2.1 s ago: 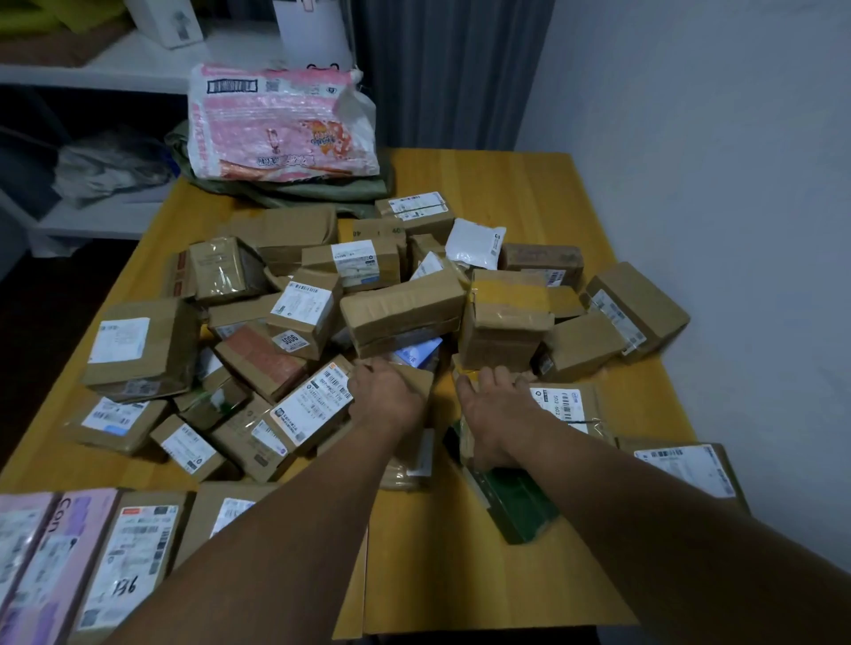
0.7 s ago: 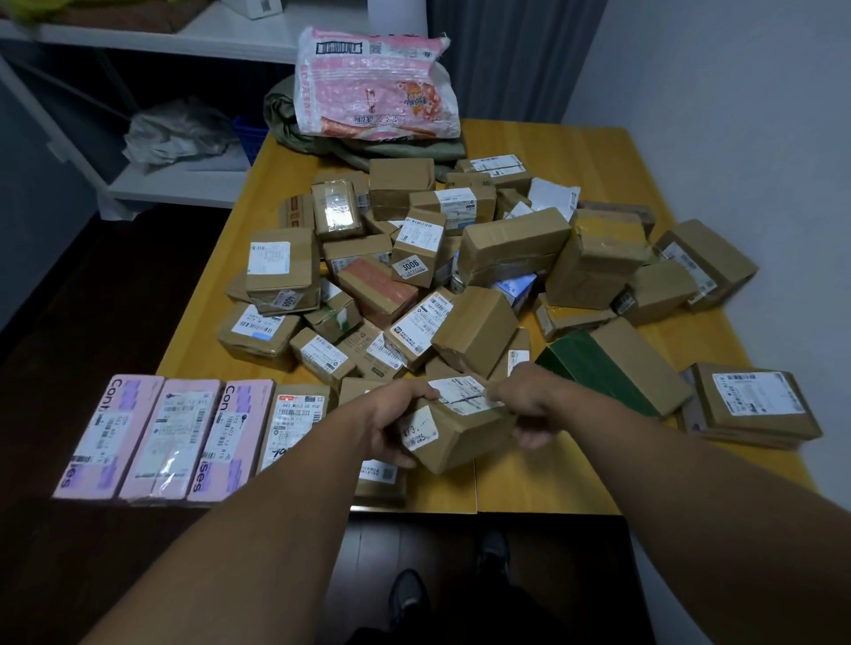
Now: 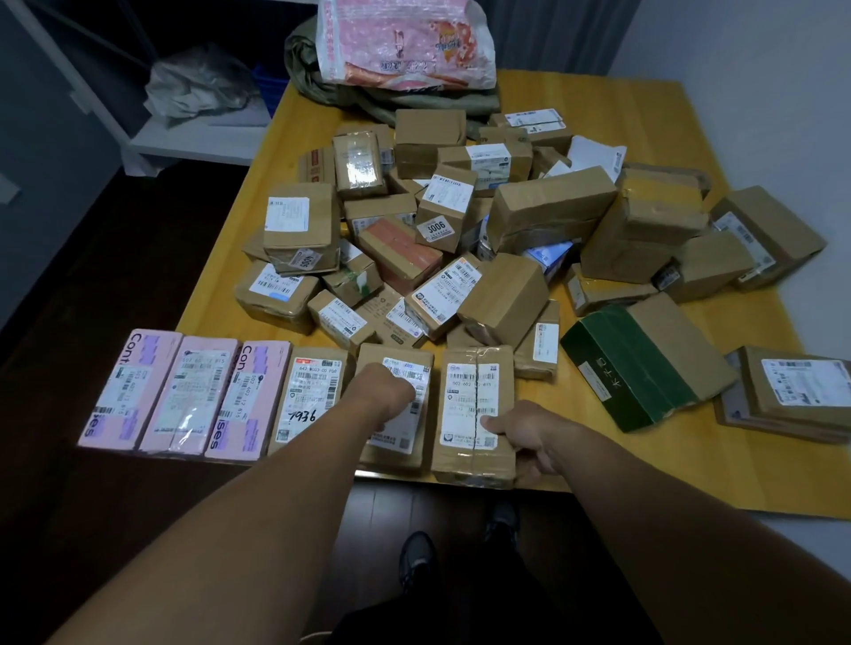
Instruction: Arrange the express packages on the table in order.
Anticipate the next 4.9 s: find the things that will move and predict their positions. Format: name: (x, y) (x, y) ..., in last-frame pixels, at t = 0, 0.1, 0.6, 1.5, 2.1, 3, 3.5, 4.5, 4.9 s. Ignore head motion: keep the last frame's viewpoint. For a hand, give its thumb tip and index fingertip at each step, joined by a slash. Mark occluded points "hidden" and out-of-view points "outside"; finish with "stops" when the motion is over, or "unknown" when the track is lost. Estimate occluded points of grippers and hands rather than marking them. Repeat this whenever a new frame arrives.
large cardboard box with yellow tape and red scribble: (644, 226) (644, 226) (644, 226) (644, 226) (644, 226) (644, 226) (643, 226) (668, 260) (615, 328)
left hand: (409, 395)/(400, 397) (412, 404)/(402, 401) (415, 415)/(400, 405) (408, 410)/(398, 403) (414, 379)/(417, 378) (605, 243)/(607, 229) (596, 250)/(596, 251) (640, 219)/(653, 264) (630, 337)/(634, 318)
right hand: (479, 423)/(482, 431) (475, 427)/(478, 434) (490, 427)/(479, 426) (485, 420)/(481, 405) (501, 406)/(501, 404) (674, 210)/(723, 185) (620, 212)/(689, 180) (645, 320)/(742, 202) (651, 316)/(667, 301)

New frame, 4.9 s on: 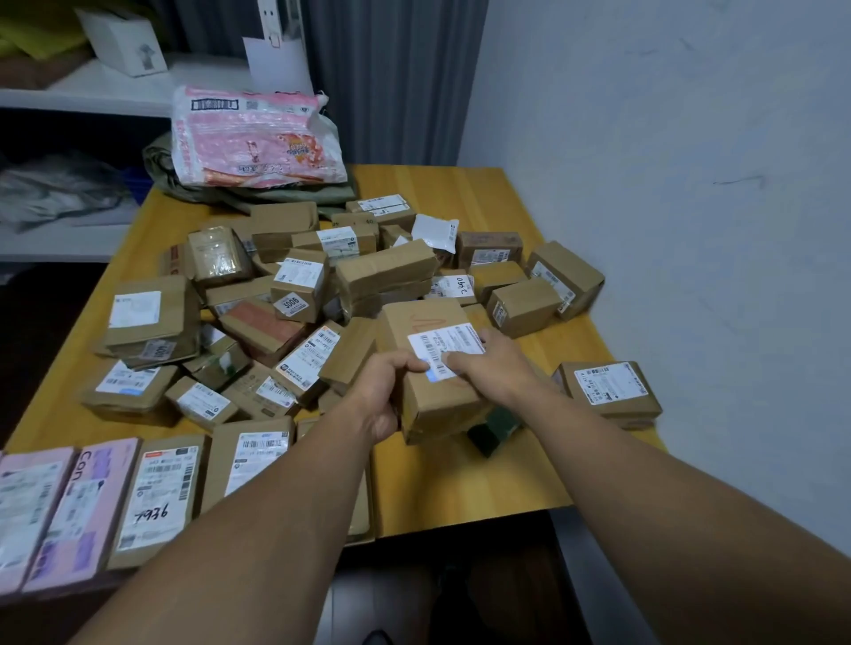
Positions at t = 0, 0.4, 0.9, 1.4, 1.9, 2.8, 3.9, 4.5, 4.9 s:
large cardboard box with yellow tape and red scribble: (433, 366) (429, 403) (409, 454) (450, 444) (410, 458) (399, 458) (406, 460) stops
green box: (495, 428) (495, 428) (495, 428) (495, 428) (495, 428) (495, 428) (465, 392) (471, 400) (474, 373)
left hand: (427, 371)/(436, 355) (414, 421)/(425, 405) (399, 432)/(412, 425) (349, 393)/(347, 391) (344, 457)/(348, 466) (370, 440)/(368, 441) (420, 436)/(407, 393) (427, 389)/(417, 375) (445, 355)/(464, 362)
right hand: (444, 352)/(463, 337) (453, 374)/(470, 354) (445, 446)/(405, 373) (434, 462)/(482, 399) (379, 469)/(459, 436) (410, 477)/(431, 448) (474, 422)/(485, 397) (477, 388)/(487, 394) (512, 373)/(478, 382)

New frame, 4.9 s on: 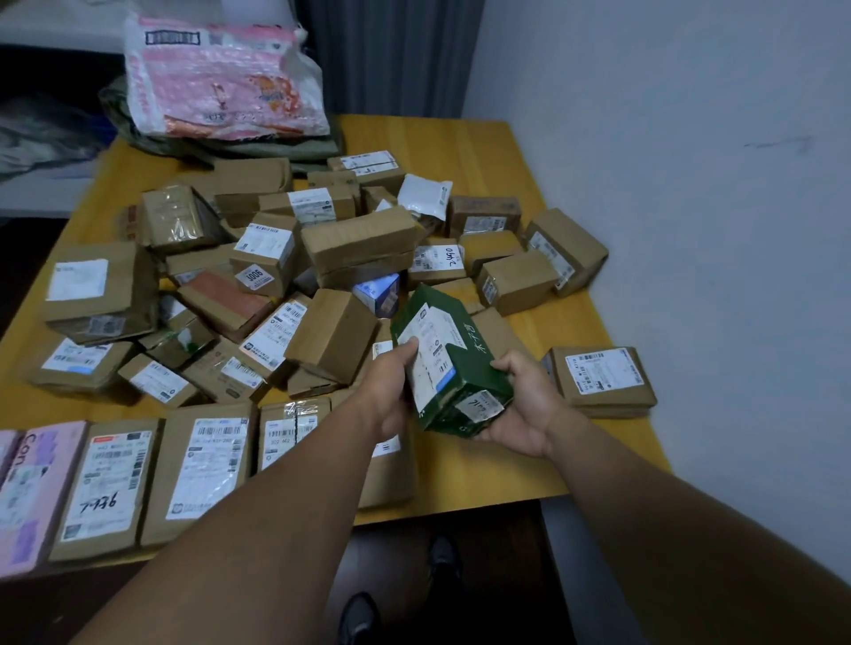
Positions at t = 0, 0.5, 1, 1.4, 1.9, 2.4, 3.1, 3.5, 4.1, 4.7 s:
green box: (449, 362) (420, 365) (402, 436) (468, 419) (445, 443) (446, 446) stops
left hand: (415, 342)/(438, 350) (416, 359)/(420, 364) (437, 390)/(421, 376) (385, 383)/(387, 390) (383, 423)/(389, 403) (383, 421)/(385, 396) (421, 386)/(422, 364) (461, 360)/(457, 336) (489, 362)/(492, 351) (499, 333)/(489, 341)
right hand: (490, 365)/(452, 373) (474, 379)/(470, 377) (453, 436)/(432, 344) (440, 430)/(498, 410) (419, 457)/(471, 431) (423, 451)/(462, 426) (470, 394)/(496, 381) (500, 378)/(530, 342) (496, 375)/(505, 361) (500, 347)/(507, 331)

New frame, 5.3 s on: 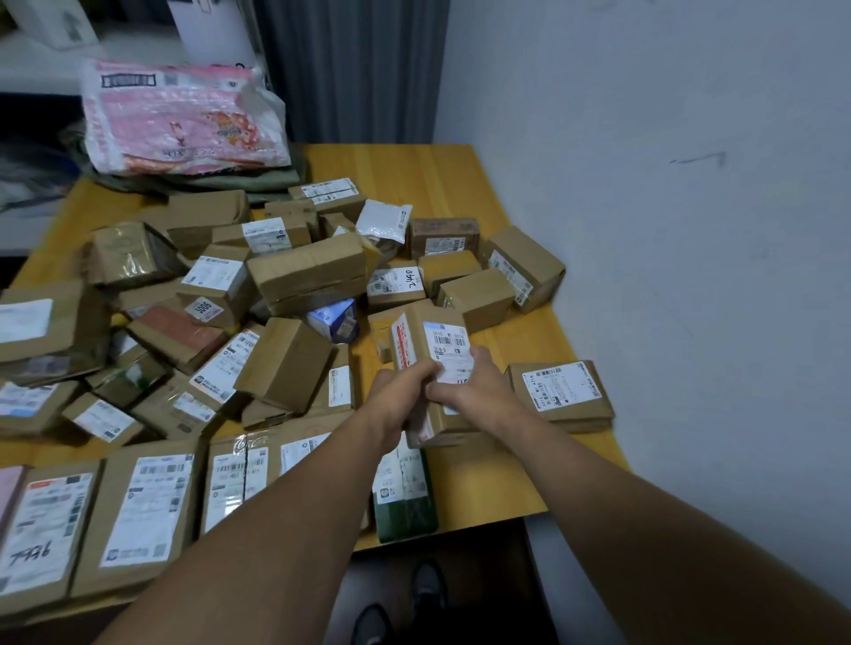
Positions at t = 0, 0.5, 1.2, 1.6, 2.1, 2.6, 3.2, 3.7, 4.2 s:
narrow cardboard box marked 2490 with red-printed tape: (436, 370) (466, 441) (454, 456) (458, 463) stops
long cardboard box: (308, 273) (308, 273) (308, 273) (308, 273) (308, 273) (308, 273) (315, 270) (318, 266) (385, 277)
left hand: (438, 368)/(435, 372) (397, 426)/(395, 411) (400, 437)/(400, 426) (433, 406)/(426, 395) (472, 377)/(463, 369) (451, 327)/(437, 320) (308, 284)/(256, 268) (281, 262)/(257, 269) (359, 295)/(346, 291)
right hand: (426, 390)/(455, 358) (437, 461)/(488, 419) (436, 472)/(470, 432) (515, 424)/(529, 400) (538, 404)/(539, 370) (498, 318)/(500, 309) (372, 285)/(374, 254) (339, 246)/(367, 234) (423, 257)/(441, 251)

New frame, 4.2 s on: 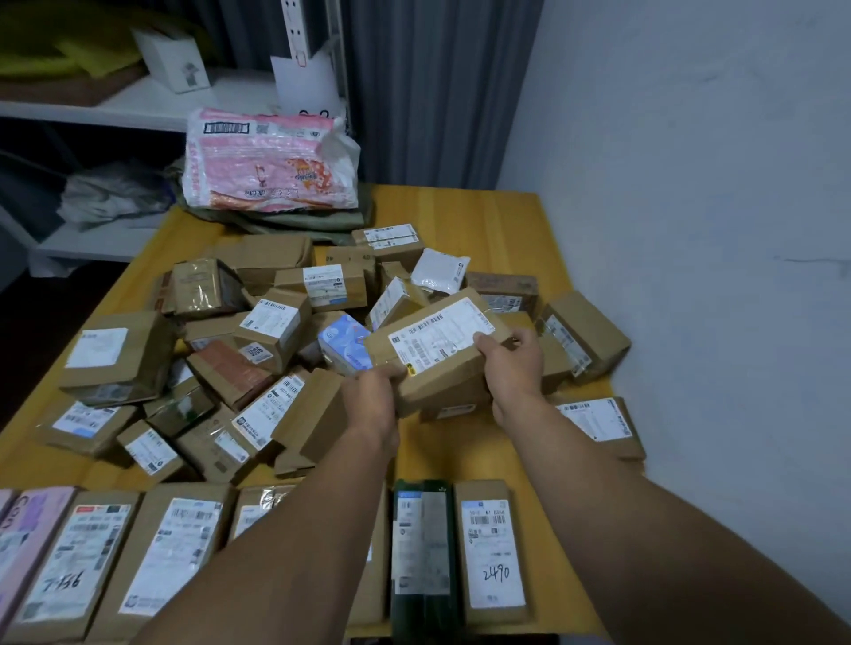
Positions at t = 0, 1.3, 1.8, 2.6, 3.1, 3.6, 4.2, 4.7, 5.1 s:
long cardboard box: (439, 348) (582, 549) (551, 558) stops
flat cardboard box with white label: (598, 426) (598, 426) (598, 426) (598, 426) (598, 426) (590, 426) (607, 476) (633, 544) (624, 551)
left hand: (410, 370)/(397, 360) (504, 503)/(494, 471) (501, 518)/(494, 475) (510, 467)/(504, 419) (496, 435)/(497, 395) (512, 448)/(502, 409) (520, 458)/(513, 435) (552, 495)/(549, 472) (549, 505)/(544, 487)
right hand: (481, 336)/(501, 330) (592, 535)/(587, 526) (569, 550)/(562, 520) (575, 468)/(579, 465) (574, 453)/(575, 414) (568, 453)/(556, 385) (580, 465)/(621, 413) (601, 511)/(672, 475) (597, 518)/(663, 483)

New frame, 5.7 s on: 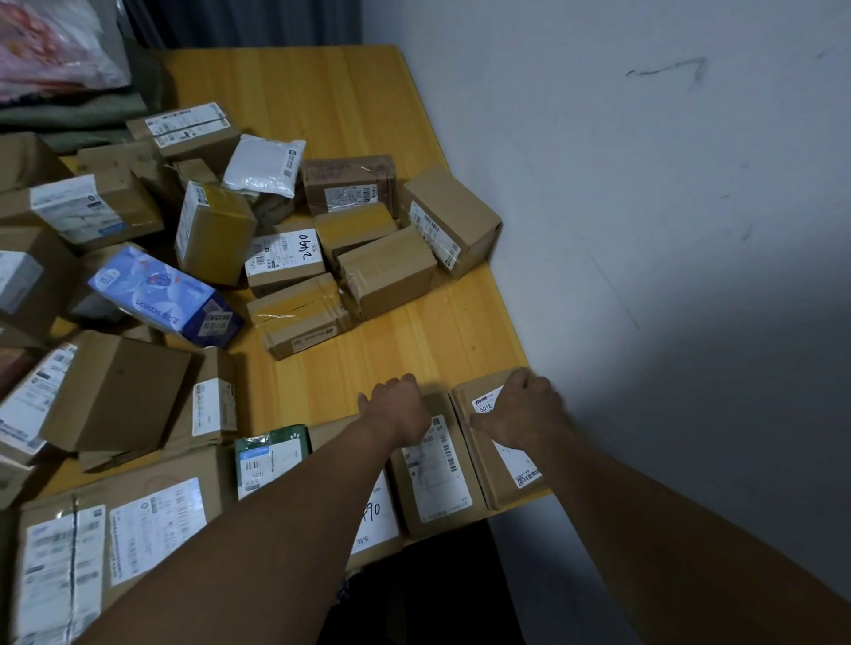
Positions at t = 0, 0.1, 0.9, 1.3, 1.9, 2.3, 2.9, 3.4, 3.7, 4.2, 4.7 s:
cardboard box with yellow-cornered white label: (451, 221) (451, 221) (451, 221) (445, 212) (458, 269) (471, 293) (470, 294) (456, 316) (457, 324) (465, 331) (472, 329)
small plain cardboard box: (388, 271) (388, 271) (388, 271) (397, 261) (383, 283) (362, 297) (351, 321) stops
left hand: (412, 409)/(410, 393) (411, 403)/(409, 385) (362, 309)/(360, 286) (394, 282)/(364, 228) (396, 314)/(351, 278) (381, 327)/(328, 295) (381, 346)/(338, 291) (387, 346)/(337, 292) stops
right hand: (466, 413)/(528, 365) (465, 399)/(523, 357) (430, 283)/(446, 261) (446, 237)/(474, 203) (453, 286)/(485, 273) (462, 305)/(480, 278) (431, 308)/(452, 272) (434, 345)/(438, 297) (438, 355)/(439, 306) (446, 361)/(452, 312) (448, 358)/(461, 309)

